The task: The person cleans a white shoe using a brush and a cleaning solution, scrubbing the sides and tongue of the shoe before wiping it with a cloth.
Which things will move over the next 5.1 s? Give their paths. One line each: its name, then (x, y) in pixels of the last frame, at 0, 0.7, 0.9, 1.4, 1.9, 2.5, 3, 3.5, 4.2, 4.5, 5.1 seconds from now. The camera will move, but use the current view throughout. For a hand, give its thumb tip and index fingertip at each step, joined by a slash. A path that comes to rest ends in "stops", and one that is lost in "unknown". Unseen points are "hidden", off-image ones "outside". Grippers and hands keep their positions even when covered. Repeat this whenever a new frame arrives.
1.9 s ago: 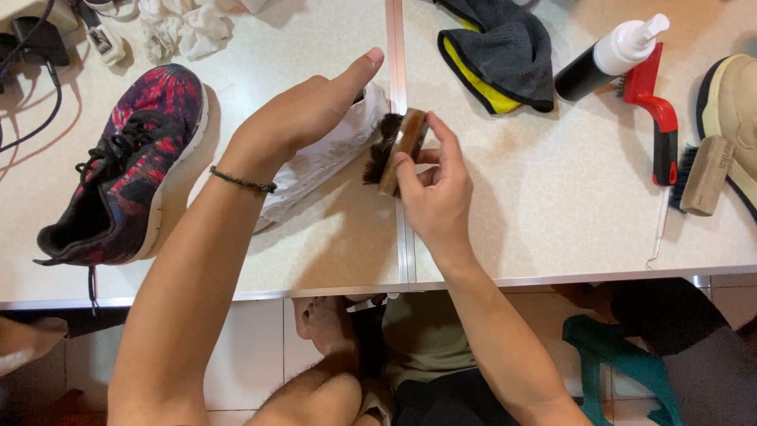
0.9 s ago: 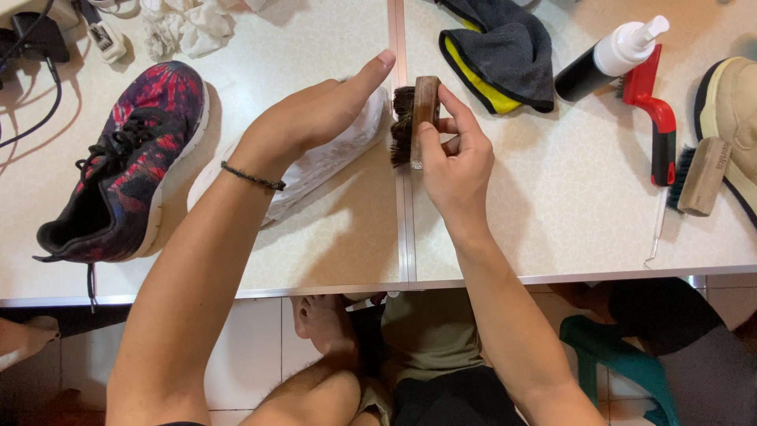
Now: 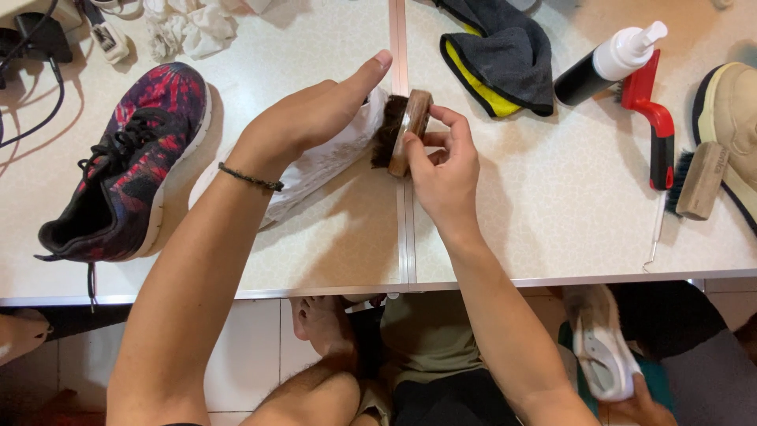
wooden brush with dark brown bristles: (402, 133) (375, 153) (380, 163) (357, 184) (331, 188) (313, 194) (288, 207) (282, 194) (286, 182) (310, 216) (335, 175)
white tissue-covered shoe: (315, 162) (310, 165) (310, 166) (300, 167) (295, 161) (289, 161) (274, 168) (257, 166) (244, 167) (266, 172) (282, 166)
left hand: (388, 51)/(356, 98) (373, 53)/(339, 135) (371, 49)/(310, 100) (360, 56)/(298, 110) (363, 68)/(338, 93) (357, 74)/(334, 106) (330, 75)/(319, 115) (295, 64)/(318, 142) (307, 66)/(320, 163) (317, 63)/(309, 155) (354, 52)/(288, 113)
right hand: (410, 134)/(427, 111) (378, 157)/(413, 131) (384, 169)/(428, 138) (355, 194)/(399, 171) (327, 193)/(374, 182) (307, 201)/(358, 191) (293, 226)/(278, 224) (281, 212)/(272, 213) (296, 193)/(276, 194) (325, 224)/(308, 231) (346, 185)/(330, 181)

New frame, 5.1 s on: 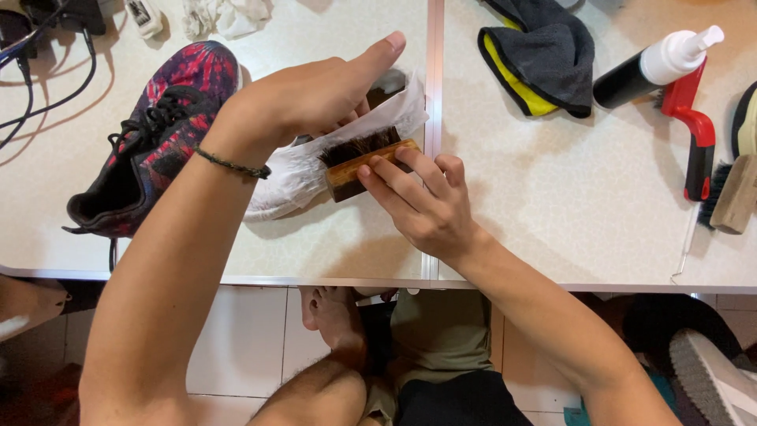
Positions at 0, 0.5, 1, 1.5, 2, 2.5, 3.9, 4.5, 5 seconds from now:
wooden brush with dark brown bristles: (369, 164) (365, 164) (506, 92) (507, 88) stops
white tissue-covered shoe: (322, 150) (324, 146) (351, 154) (359, 151) (320, 139) (321, 142) (326, 146) stops
left hand: (407, 35)/(333, 96) (402, 32)/(375, 142) (365, 95)/(362, 104) (365, 117)/(359, 130) (372, 114)/(355, 140) (371, 114)/(363, 134) (364, 129)/(359, 147) (362, 118)/(355, 142) (360, 125)/(354, 115)
right hand: (378, 176)/(363, 170) (378, 176)/(364, 173) (501, 107)/(526, 72) (430, 89)/(412, 49) (384, 108)/(382, 115) (383, 111)/(388, 120) (390, 118)/(390, 128) (390, 120)/(394, 135) (399, 129)/(388, 127)

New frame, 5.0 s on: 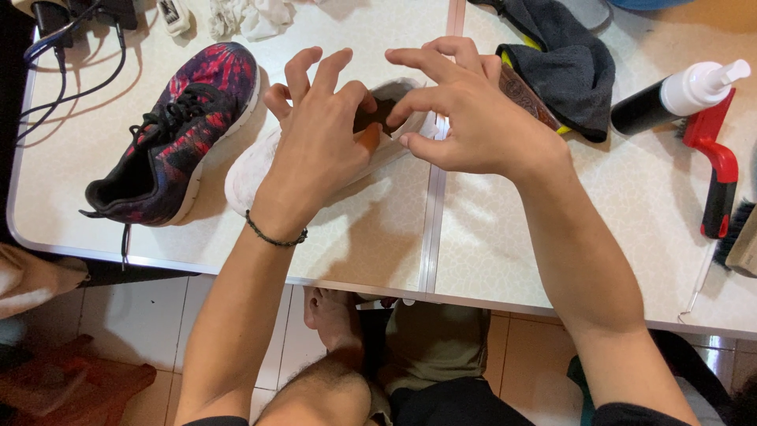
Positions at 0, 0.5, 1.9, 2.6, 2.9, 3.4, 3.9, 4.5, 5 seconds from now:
left hand: (370, 132)/(365, 121) (358, 165)/(371, 148) (355, 158)/(353, 152) (347, 144)/(338, 165) (346, 148)/(354, 163) (335, 148)/(345, 154) (333, 137)/(319, 163) (341, 146)/(341, 154) (249, 128)/(255, 121)
right hand: (406, 139)/(396, 136) (420, 131)/(389, 112) (387, 148)/(376, 151) (382, 140)/(392, 150) (383, 139)/(387, 154) (370, 148)/(368, 154) (358, 148)/(382, 160) (355, 144)/(373, 157) (355, 130)/(348, 115)

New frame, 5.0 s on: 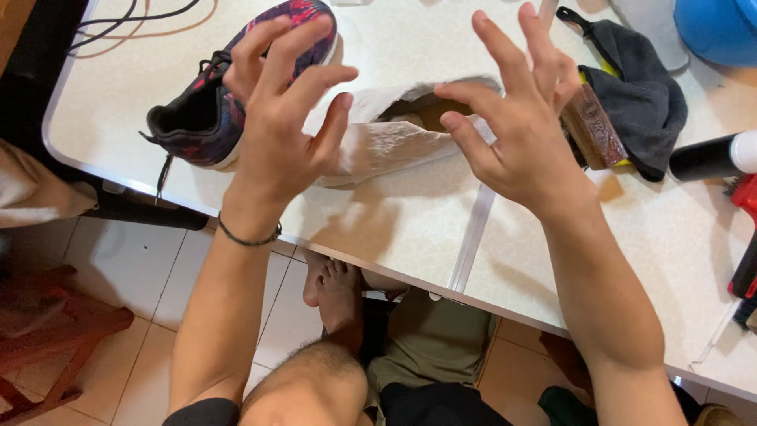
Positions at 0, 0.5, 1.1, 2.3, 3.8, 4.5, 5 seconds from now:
wooden brush with dark brown bristles: (591, 128) (591, 128) (385, 180) (358, 211) (381, 176) (468, 102) (452, 137)
left hand: (342, 85)/(352, 79) (330, 175)/(300, 142) (284, 167)/(270, 138) (284, 160)/(275, 133) (282, 155)/(273, 133) (282, 152)/(277, 130) (287, 146)/(294, 147)
right hand: (444, 113)/(437, 97) (601, 101)/(654, 45) (376, 196)/(395, 171) (376, 214)/(355, 231) (380, 185)/(377, 179) (475, 129)/(509, 76) (478, 161)/(502, 96)

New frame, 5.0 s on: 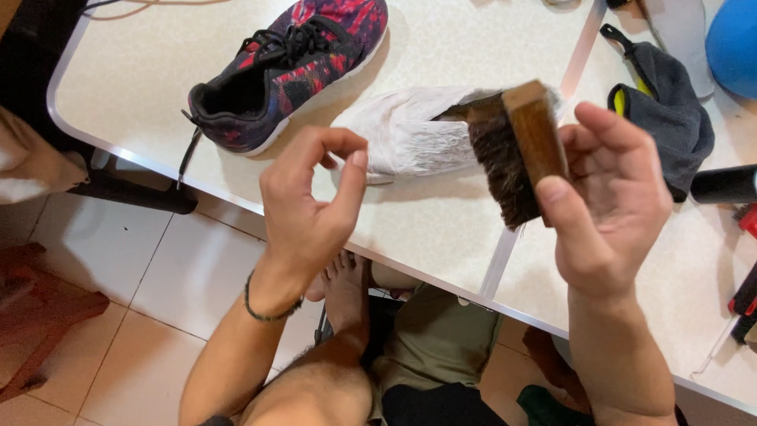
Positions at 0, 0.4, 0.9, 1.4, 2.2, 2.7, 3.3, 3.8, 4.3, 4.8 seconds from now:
wooden brush with dark brown bristles: (522, 154) (486, 167) (699, 93) (569, 228) (488, 226) (464, 198) (447, 203) (486, 242) (588, 207) (574, 181)
white tissue-covered shoe: (433, 133) (433, 133) (433, 133) (433, 133) (498, 146) (491, 146) (493, 149) (512, 153) stops
left hand: (355, 153)/(361, 153) (427, 216)/(437, 153) (493, 103)/(463, 114) (458, 39)/(423, 53) (500, 147)/(474, 136) (471, 124)/(457, 130) (473, 126)/(459, 132) (525, 132)/(508, 117) (506, 258)/(518, 248) (486, 236)/(494, 227)
right hand: (551, 181)/(581, 118) (507, 197)/(517, 134) (727, 75)/(676, 33) (597, 224)/(555, 206) (506, 232)/(535, 214) (476, 197)/(501, 199) (461, 200)/(481, 199) (511, 242)/(513, 216) (615, 216)/(621, 183) (578, 191)/(624, 178)

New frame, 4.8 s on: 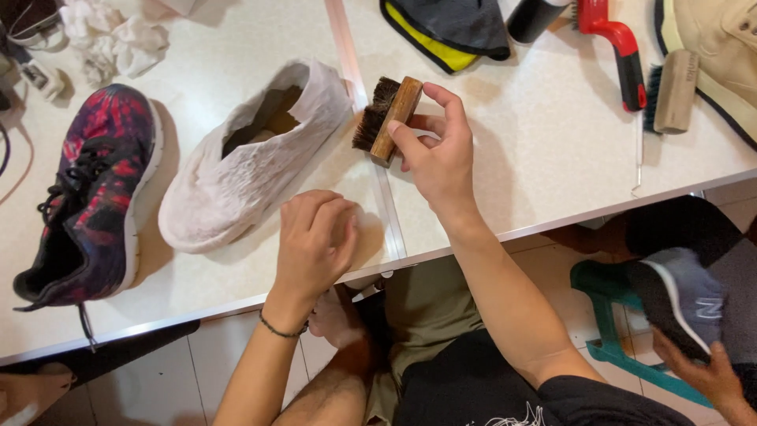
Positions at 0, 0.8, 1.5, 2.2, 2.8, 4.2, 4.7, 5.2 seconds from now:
wooden brush with dark brown bristles: (388, 120) (402, 37) (414, 25) (412, 26) (369, 74) (351, 66) (355, 48) (336, 42)
white tissue-covered shoe: (254, 157) (254, 157) (253, 140) (249, 148) (244, 140) (225, 149) (222, 153) (222, 159)
left hand: (352, 217)/(349, 207) (284, 147)/(280, 141) (312, 89)/(321, 117) (324, 84)/(321, 99) (286, 48)/(302, 71) (293, 31)/(296, 63) (279, 28)/(286, 65) (267, 30)/(279, 46)
right hand: (394, 126)/(426, 85) (410, 40)/outside (414, 46)/(425, 1) (413, 47)/(423, 1) (383, 78)/(397, 30) (363, 72)/(370, 29) (373, 51)/(373, 20) (358, 47)/(349, 13)

